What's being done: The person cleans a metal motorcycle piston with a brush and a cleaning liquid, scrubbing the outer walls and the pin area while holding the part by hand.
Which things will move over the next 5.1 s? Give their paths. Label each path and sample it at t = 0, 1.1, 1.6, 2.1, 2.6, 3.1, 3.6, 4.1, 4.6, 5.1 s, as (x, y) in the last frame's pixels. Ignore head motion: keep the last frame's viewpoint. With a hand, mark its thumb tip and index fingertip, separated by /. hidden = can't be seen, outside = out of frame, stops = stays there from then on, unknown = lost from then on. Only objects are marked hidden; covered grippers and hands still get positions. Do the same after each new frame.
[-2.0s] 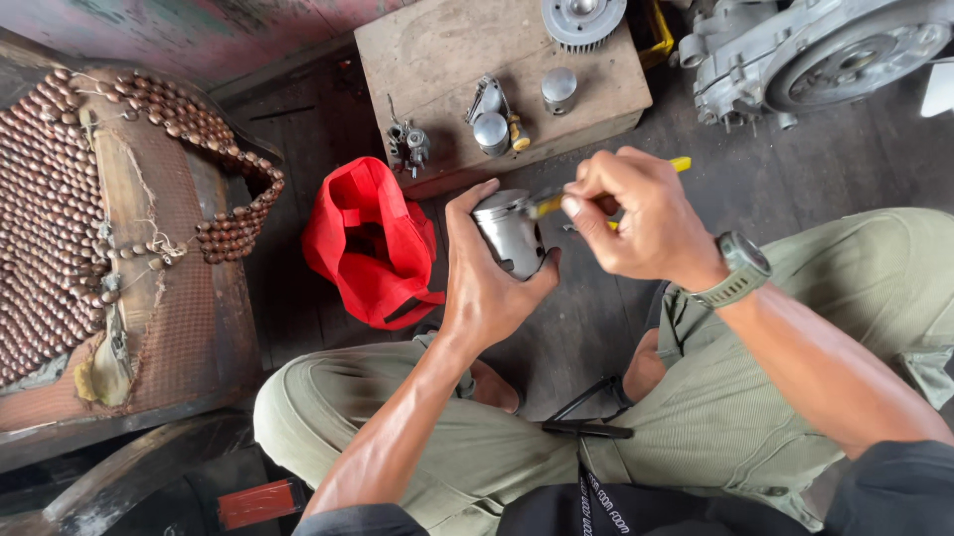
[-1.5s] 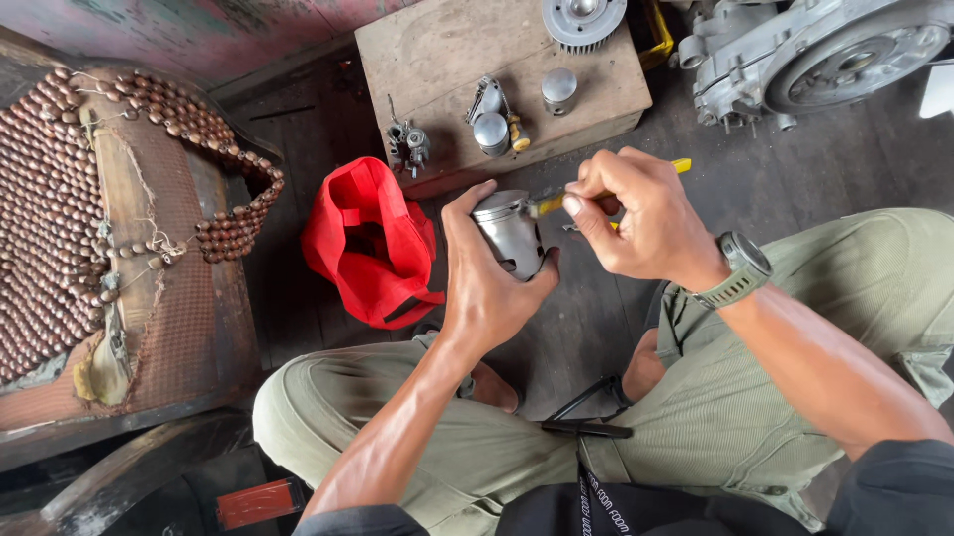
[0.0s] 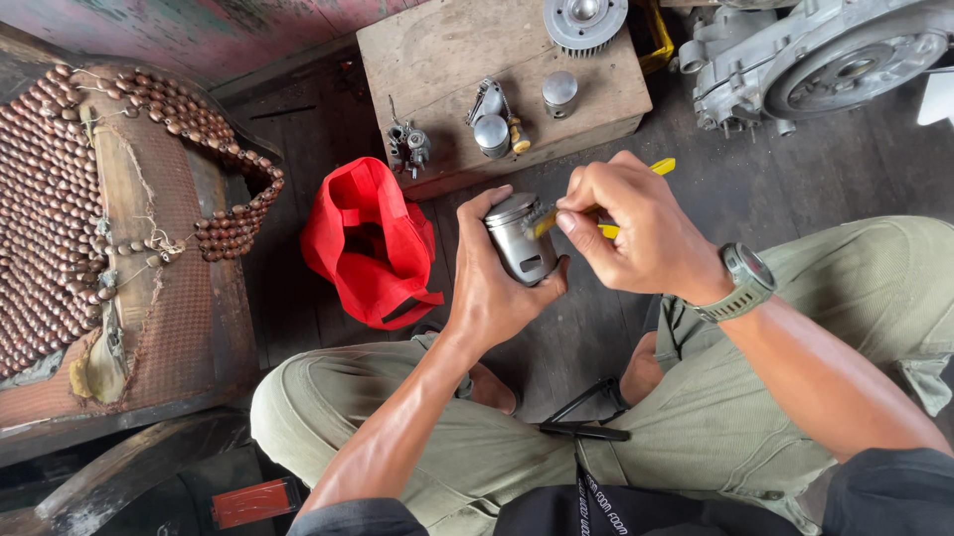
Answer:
large silver piston: (522, 240) (514, 233) (523, 209) (558, 191) (581, 188) (597, 196) (595, 204) (606, 208) (602, 207) (608, 212)
yellow-handled wire brush: (599, 197) (627, 166) outside (678, 19) (694, 43) (716, 89) (740, 73) (753, 65) (727, 104) (694, 140)
left hand: (566, 268)/(505, 189) (566, 265)/(497, 183) (563, 235)/(503, 149) (520, 164)/(541, 132) (509, 164)/(559, 116) (534, 172)/(579, 118) (574, 185)/(573, 133) (582, 189)/(581, 130) (534, 182)/(586, 136) (551, 187)/(589, 154)
right hand: (562, 209)/(573, 215) (607, 169)/(618, 173) (674, 44)/(681, 48) unknown

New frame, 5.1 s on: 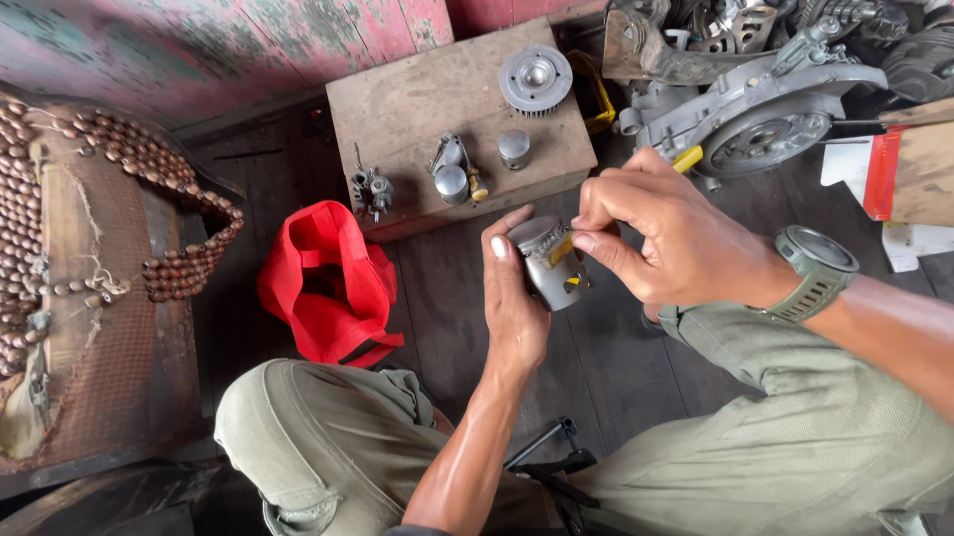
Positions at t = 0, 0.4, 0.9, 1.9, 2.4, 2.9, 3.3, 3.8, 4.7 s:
yellow-handled wire brush: (619, 204) (624, 192) (614, 200) (619, 190) (620, 189) (620, 189) (621, 190) (670, 140) (791, 78)
left hand: (495, 242)/(531, 213) (498, 242)/(537, 214) (501, 241)/(541, 213) (499, 237)/(550, 204) (506, 235)/(553, 205) (506, 235)/(555, 205) (508, 236)/(556, 205) (507, 237)/(553, 206) (525, 245)/(549, 208)
right hand: (584, 236)/(600, 239) (582, 230)/(604, 230) (576, 232)/(602, 236) (584, 217)/(599, 214) (584, 217)/(598, 213) (582, 219)/(597, 212) (582, 221)/(597, 215) (623, 161)/(623, 52) (732, 81)/outside

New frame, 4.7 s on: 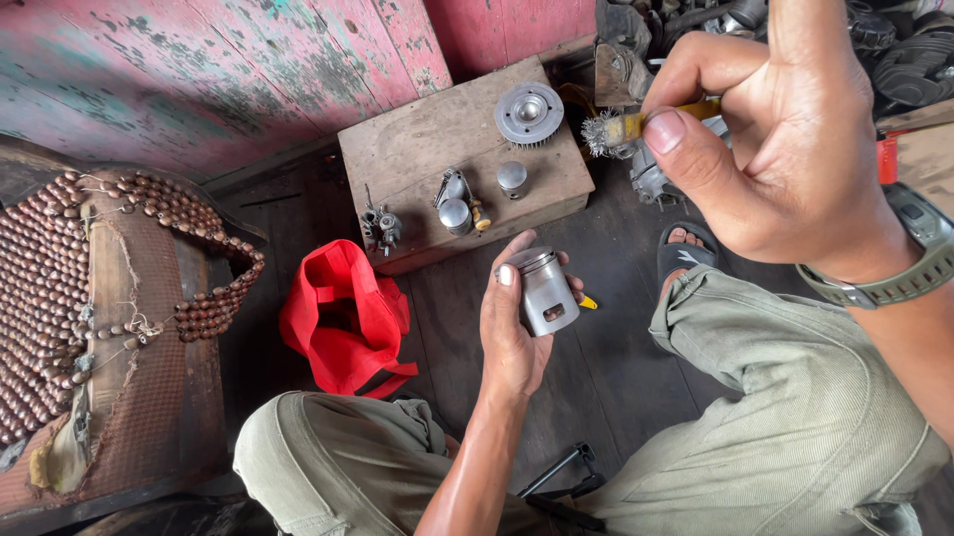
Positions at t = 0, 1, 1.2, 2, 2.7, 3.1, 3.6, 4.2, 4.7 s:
yellow-handled wire brush: (701, 113) (702, 126) (696, 130) (690, 139) (660, 163) (647, 177) (631, 189) (626, 195) (624, 201)
right hand: (653, 119)/outside (654, 133)/outside (649, 141)/outside (644, 152)/outside (620, 179)/(652, 18) (612, 192)/(622, 51) (600, 210)/(593, 86) (596, 217)/(582, 103) (592, 224)/(574, 148)

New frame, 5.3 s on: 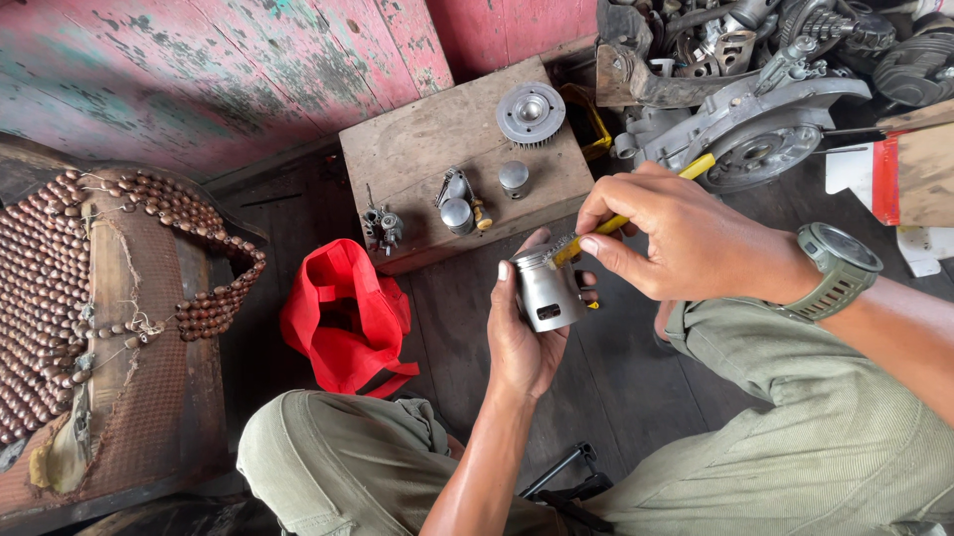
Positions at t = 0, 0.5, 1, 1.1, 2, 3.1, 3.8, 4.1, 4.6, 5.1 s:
yellow-handled wire brush: (626, 213) (633, 213) (625, 216) (613, 238) (601, 246) (620, 211) (617, 214) (622, 202) (595, 202) (585, 213)
left hand: (503, 263)/(549, 233) (520, 268)/(553, 235) (507, 266)/(541, 234) (503, 266)/(539, 236) (506, 275)/(539, 246) (509, 274)/(536, 232) (508, 271)/(532, 230) (521, 279)/(520, 222) (562, 288)/(503, 232) (565, 287)/(504, 239)
right hand: (587, 247)/(594, 240) (598, 242)/(600, 232) (590, 254)/(593, 245) (583, 268)/(586, 260) (568, 283)/(583, 277) (585, 246)/(599, 242) (587, 244)/(592, 231) (593, 227)/(592, 207) (580, 228)/(552, 158) (560, 266)/(537, 168)

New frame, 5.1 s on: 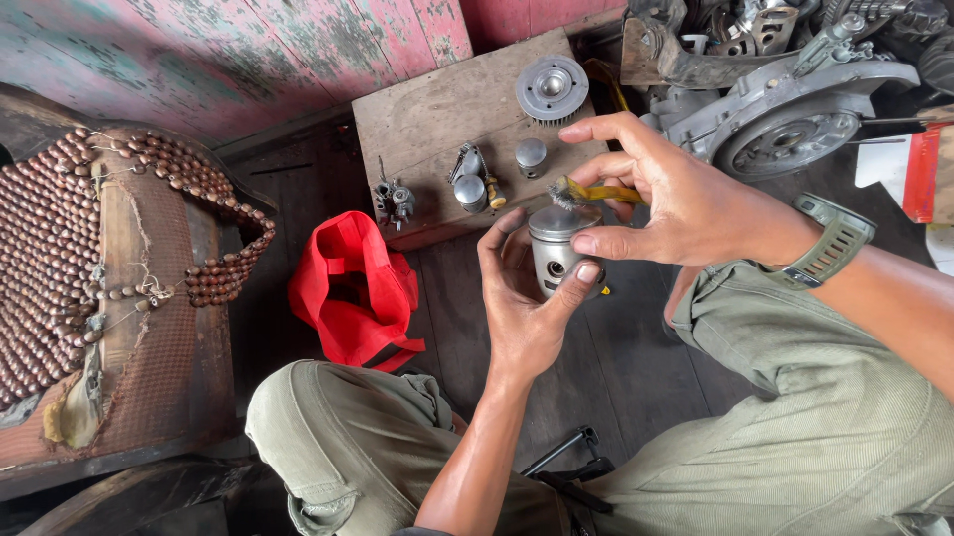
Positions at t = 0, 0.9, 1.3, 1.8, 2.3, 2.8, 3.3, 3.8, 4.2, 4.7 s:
large silver piston: (566, 253) (579, 267) (581, 271) (584, 274) (586, 276) (582, 276) (580, 277) (580, 275) (571, 271) (553, 264)
yellow-handled wire brush: (614, 194) (618, 200) (617, 206) (615, 207) (615, 205) (618, 208) (617, 206) (616, 206) (625, 186) (649, 161)
left hand: (588, 270)/(524, 217) (549, 252)/(556, 222) (545, 250)/(558, 222) (556, 255)/(564, 224) (562, 255)/(563, 227) (554, 252)/(568, 229) (545, 249)/(566, 231) (550, 252)/(564, 230) (536, 246)/(564, 226) (506, 233)/(576, 223)
right hand: (585, 247)/(565, 143) (584, 257)/(565, 155) (583, 252)/(559, 160) (582, 250)/(555, 163) (587, 253)/(555, 161) (591, 254)/(556, 160) (587, 251)/(558, 159) (592, 252)/(559, 156) (595, 226)/(577, 139) (631, 176)/(630, 152)

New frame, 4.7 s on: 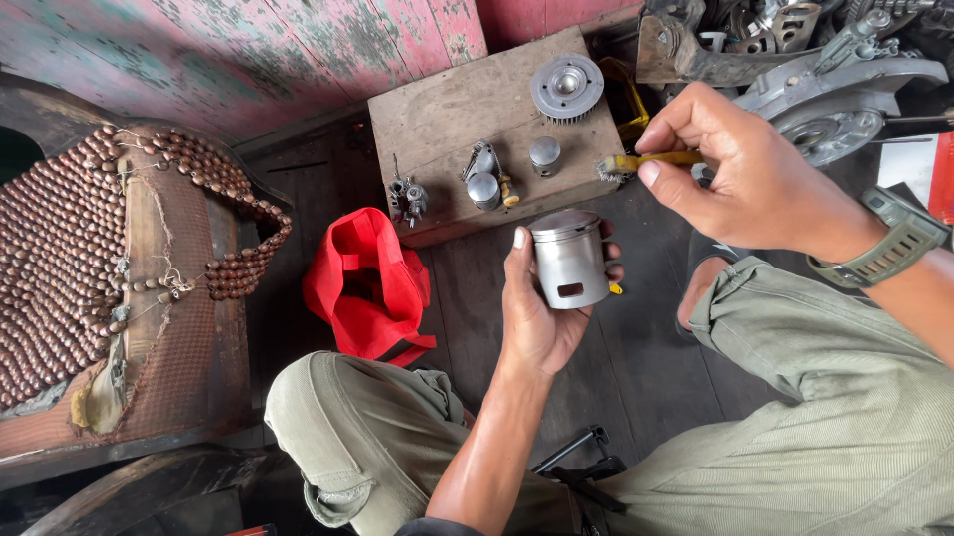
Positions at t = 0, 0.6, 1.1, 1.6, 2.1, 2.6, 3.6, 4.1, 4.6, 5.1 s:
yellow-handled wire brush: (668, 158) (658, 174) (660, 177) (662, 181) (660, 180) (657, 180) (661, 181) (657, 182) (660, 194) (662, 185)
left hand: (522, 229)/(593, 219) (520, 236)/(587, 219) (517, 241)/(579, 216) (532, 235)/(591, 206) (529, 233)/(592, 206) (535, 236)/(587, 204) (518, 234)/(581, 205) (522, 237)/(578, 202) stops
right hand: (650, 172)/(649, 149) (630, 200)/(620, 164) (627, 204)/(618, 170) (630, 203)/(617, 168) (629, 205)/(617, 169) (628, 204)/(615, 167) (635, 189)/(632, 175) (633, 196)/(631, 183) (629, 224)/(637, 223) (621, 242)/(636, 245)

